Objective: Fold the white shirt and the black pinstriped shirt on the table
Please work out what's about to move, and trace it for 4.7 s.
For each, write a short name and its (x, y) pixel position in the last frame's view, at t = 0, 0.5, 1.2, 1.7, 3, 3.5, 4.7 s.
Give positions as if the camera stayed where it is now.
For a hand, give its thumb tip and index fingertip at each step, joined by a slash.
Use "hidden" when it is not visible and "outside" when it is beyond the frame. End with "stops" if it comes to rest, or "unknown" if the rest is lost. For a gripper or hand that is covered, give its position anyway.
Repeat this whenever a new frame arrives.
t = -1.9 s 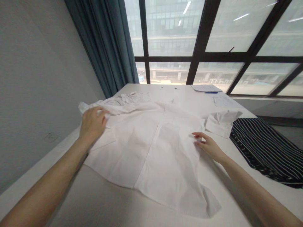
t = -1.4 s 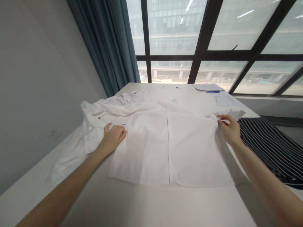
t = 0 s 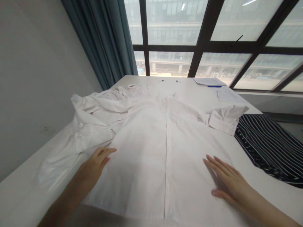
left hand: (108, 156)/(115, 151) (162, 143)/(164, 135) (137, 132)/(136, 122) (139, 127)/(137, 122) (166, 130)/(168, 123) (160, 127)/(156, 117) (159, 151)/(158, 137)
right hand: (212, 188)/(206, 162) (182, 144)/(174, 139) (198, 136)/(196, 128) (208, 126)/(207, 119) (197, 110)/(194, 108) (191, 119)/(191, 113) (181, 154)/(178, 141)

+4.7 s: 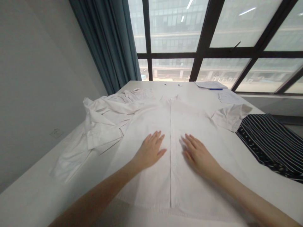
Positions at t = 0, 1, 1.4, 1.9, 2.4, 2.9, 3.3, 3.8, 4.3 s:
left hand: (164, 149)/(163, 136) (162, 210)/(172, 178) (159, 202)/(165, 195) (159, 199)/(158, 202) (165, 204)/(179, 193) (162, 207)/(179, 207) (161, 210)/(178, 208) (164, 194)/(180, 189) (163, 193)/(176, 179)
right hand: (186, 151)/(182, 139) (200, 205)/(187, 184) (199, 221)/(188, 202) (200, 205)/(192, 206) (196, 196)/(184, 187) (208, 170)/(203, 153) (216, 161)/(213, 146) (198, 180)/(189, 163) (199, 180)/(190, 162)

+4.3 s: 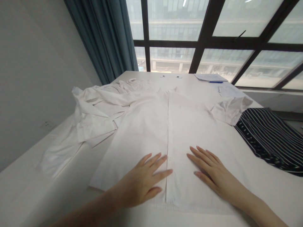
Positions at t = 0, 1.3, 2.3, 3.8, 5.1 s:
left hand: (159, 187)/(172, 172) (136, 146)/(134, 133) (149, 166)/(154, 147) (167, 114)/(166, 106) (148, 97)/(149, 96)
right hand: (196, 173)/(187, 156) (212, 157)/(211, 144) (202, 163)/(199, 147) (177, 113)/(174, 109) (193, 101)/(195, 101)

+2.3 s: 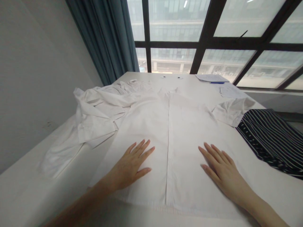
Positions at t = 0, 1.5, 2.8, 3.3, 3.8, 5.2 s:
left hand: (149, 167)/(154, 149) (167, 115)/(166, 107) (149, 98)/(150, 97) (154, 101)/(153, 98) (147, 96)/(148, 93) (158, 99)/(156, 95)
right hand: (202, 165)/(199, 148) (177, 114)/(174, 110) (194, 102)/(196, 102) (182, 100)/(181, 98) (182, 102)/(182, 100) (192, 101)/(193, 98)

